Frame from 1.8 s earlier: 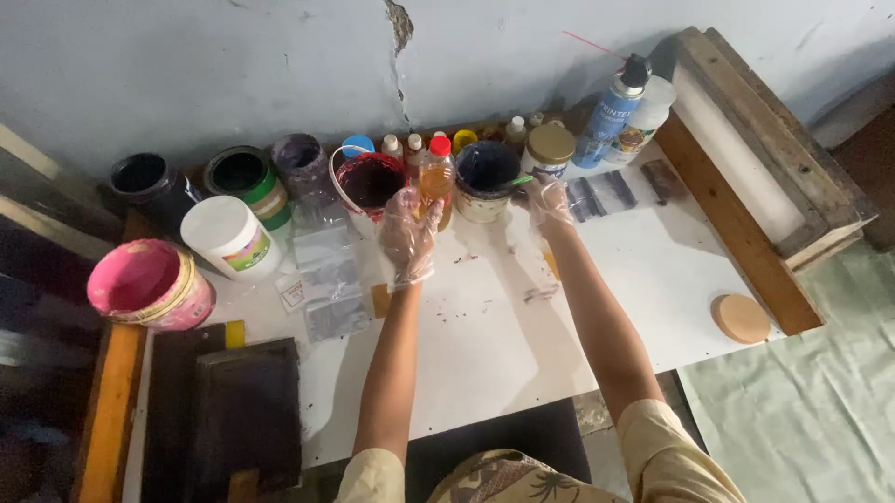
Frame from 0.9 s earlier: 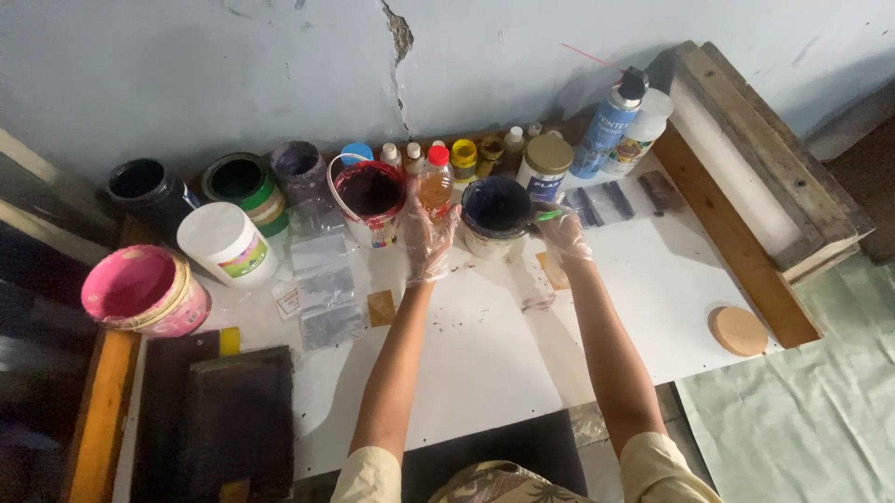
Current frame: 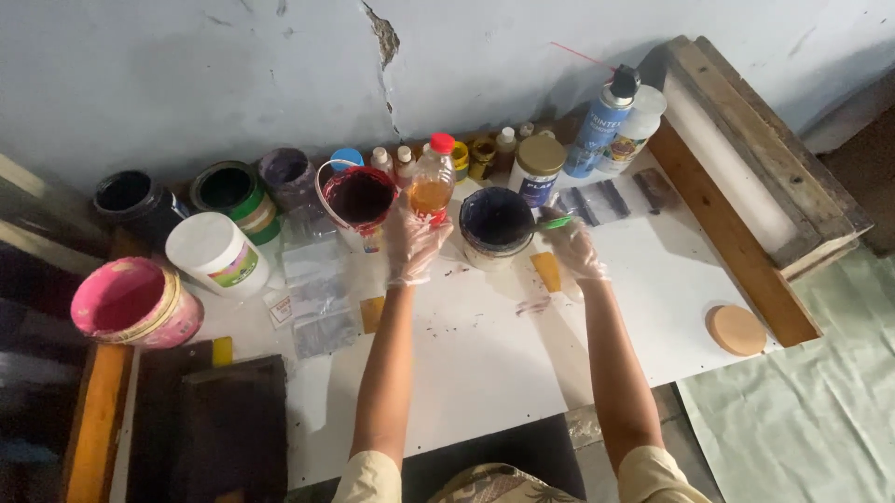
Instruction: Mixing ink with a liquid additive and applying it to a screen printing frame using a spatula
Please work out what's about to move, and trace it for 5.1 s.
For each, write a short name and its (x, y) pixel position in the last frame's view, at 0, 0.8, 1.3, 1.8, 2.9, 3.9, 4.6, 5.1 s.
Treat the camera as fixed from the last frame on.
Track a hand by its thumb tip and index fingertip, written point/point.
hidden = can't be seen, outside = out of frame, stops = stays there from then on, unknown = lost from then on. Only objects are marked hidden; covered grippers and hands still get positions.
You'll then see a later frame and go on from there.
red-capped plastic bottle of amber liquid: (431, 183) (425, 224) (425, 216) (430, 206) (444, 186) (452, 182) (443, 183) (440, 211)
left hand: (445, 217)/(421, 187) (410, 239)/(422, 212) (436, 198)/(410, 201) (447, 186)/(414, 170) (451, 167)/(450, 164) (462, 156)/(459, 156) (458, 162)/(454, 156) (424, 222)/(431, 213)
right hand: (595, 260)/(559, 226) (524, 223)/(527, 224) stops

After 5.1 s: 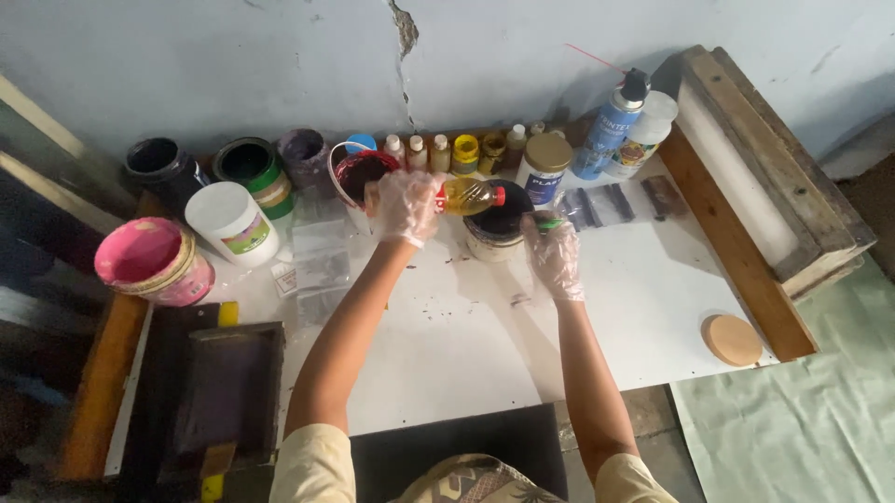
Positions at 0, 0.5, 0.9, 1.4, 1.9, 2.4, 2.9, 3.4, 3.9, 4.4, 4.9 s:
red-capped plastic bottle of amber liquid: (442, 196) (421, 196) (428, 182) (430, 191) stops
small white tub of dark ink: (498, 218) (498, 218) (498, 218) (498, 218) (492, 214) (485, 225) (486, 246) stops
green-handled spatula: (537, 224) (536, 223) (534, 225) (524, 220) (510, 230) (491, 267) (507, 260) (514, 269) (522, 274) (508, 268) (503, 273)
left hand: (426, 205)/(433, 197) (440, 203)/(420, 187) (451, 196)/(422, 171) (474, 233)/(443, 218) (488, 238)/(485, 246) (454, 242)/(445, 219) (447, 241)/(444, 229) (443, 239)/(440, 229) (447, 238)/(454, 240) (443, 236)/(445, 233) (444, 236)/(445, 231)
right hand: (518, 212)/(525, 216) (517, 213)/(521, 216) (516, 216)/(521, 218) (515, 218)/(508, 206) (493, 221)/(505, 226) (477, 260)/(483, 256) (496, 251)/(500, 245) (506, 256)/(504, 259) (535, 259)/(524, 267) (510, 259)/(499, 260) (509, 268)/(490, 272)

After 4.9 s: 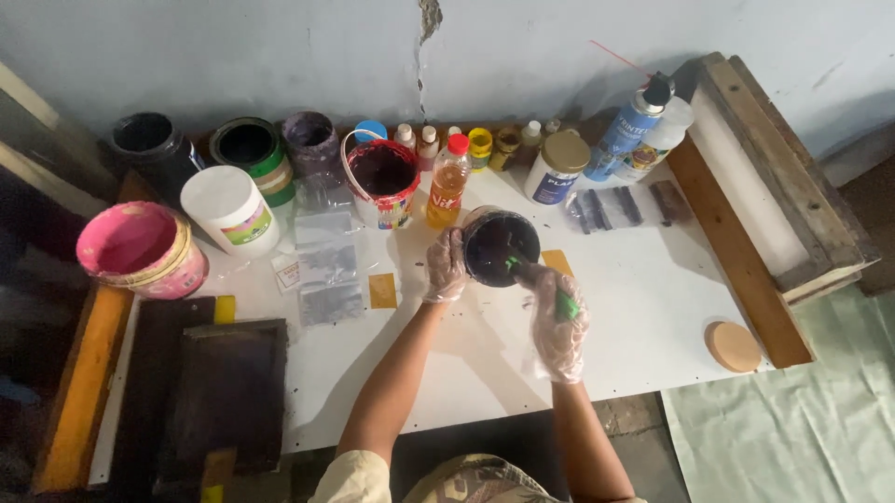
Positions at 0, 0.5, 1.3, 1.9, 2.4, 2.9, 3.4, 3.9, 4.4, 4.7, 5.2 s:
green-handled spatula: (533, 277) (528, 281) (525, 295) (539, 279) (541, 246) (536, 239) (535, 238) (520, 272) (514, 277) (537, 271) (546, 266)
right hand: (540, 272)/(517, 274) (519, 286)/(519, 280) (506, 291)/(501, 284) (519, 272)/(514, 268) (545, 246)/(538, 239) (521, 240)/(522, 235) (519, 236)/(521, 225) (513, 276)/(506, 271) (504, 285)/(505, 279) (536, 279)/(520, 268) (528, 273)/(527, 258)

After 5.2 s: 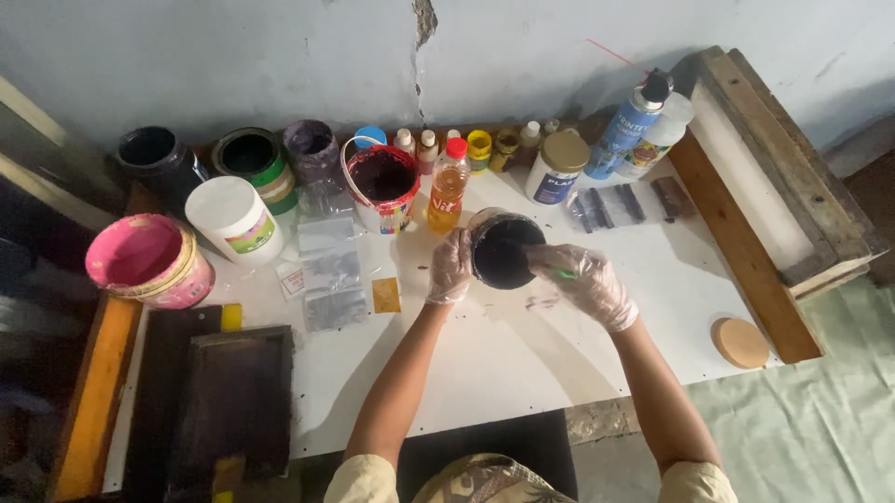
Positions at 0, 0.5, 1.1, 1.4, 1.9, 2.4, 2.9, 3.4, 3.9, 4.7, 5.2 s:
green-handled spatula: (545, 265) (547, 249) (545, 261) (538, 264) (531, 274) (533, 267) (524, 271) (528, 270) (540, 267) (549, 269) (529, 276)
right hand: (528, 272)/(526, 258) (540, 251)/(538, 246) (548, 242)/(542, 247) (531, 261)/(528, 253) (506, 276)/(507, 267) (518, 264)/(516, 259) (518, 272)/(509, 270) (522, 280)/(521, 272) (527, 264)/(523, 259) (558, 254)/(551, 261) (516, 263)/(520, 266)

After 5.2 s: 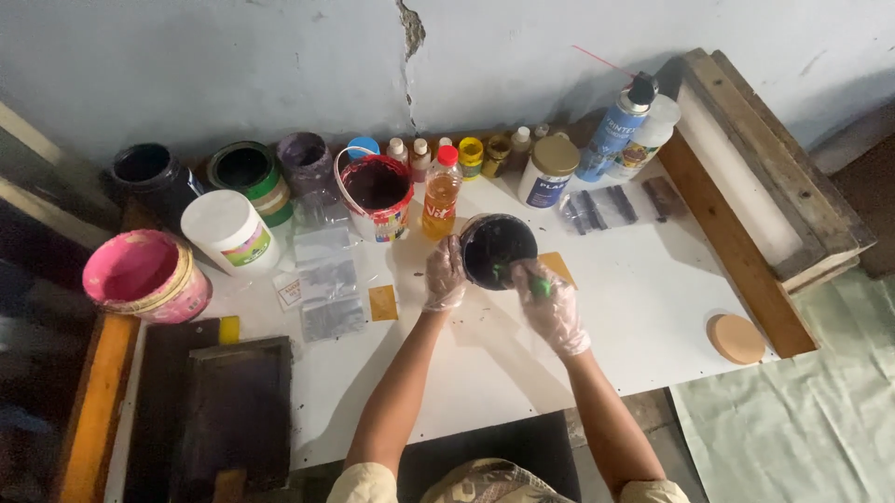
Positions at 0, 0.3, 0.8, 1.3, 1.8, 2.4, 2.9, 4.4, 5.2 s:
green-handled spatula: (523, 278) (522, 272) (529, 268) (545, 264) (542, 258) (542, 256) (543, 254) (514, 288) (548, 244)
right hand: (511, 266)/(514, 269) (509, 257)/(511, 252) (510, 276)/(502, 268) (551, 246)/(542, 253) (550, 241)/(539, 245) (551, 240)/(535, 244) (549, 243)/(535, 243) (514, 300)/(504, 281) (533, 240)/(528, 241)

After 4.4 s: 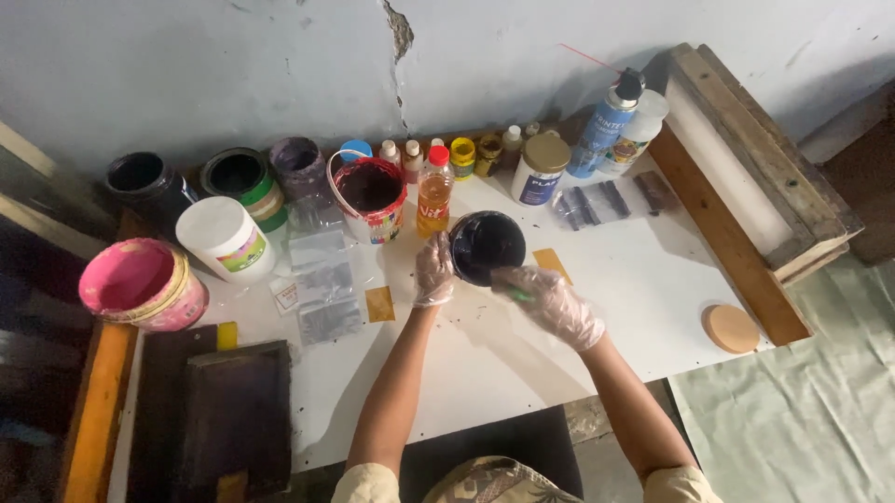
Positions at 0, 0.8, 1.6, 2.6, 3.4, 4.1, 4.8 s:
green-handled spatula: (506, 285) (539, 241) (527, 258) (530, 265) (510, 272) (503, 286) (499, 277)
right hand: (507, 297)/(496, 279) (524, 238)/(519, 238) (508, 261)/(507, 247) (516, 270)/(513, 257) (500, 272)/(497, 268) (494, 291)/(482, 281) (498, 287)/(487, 269)

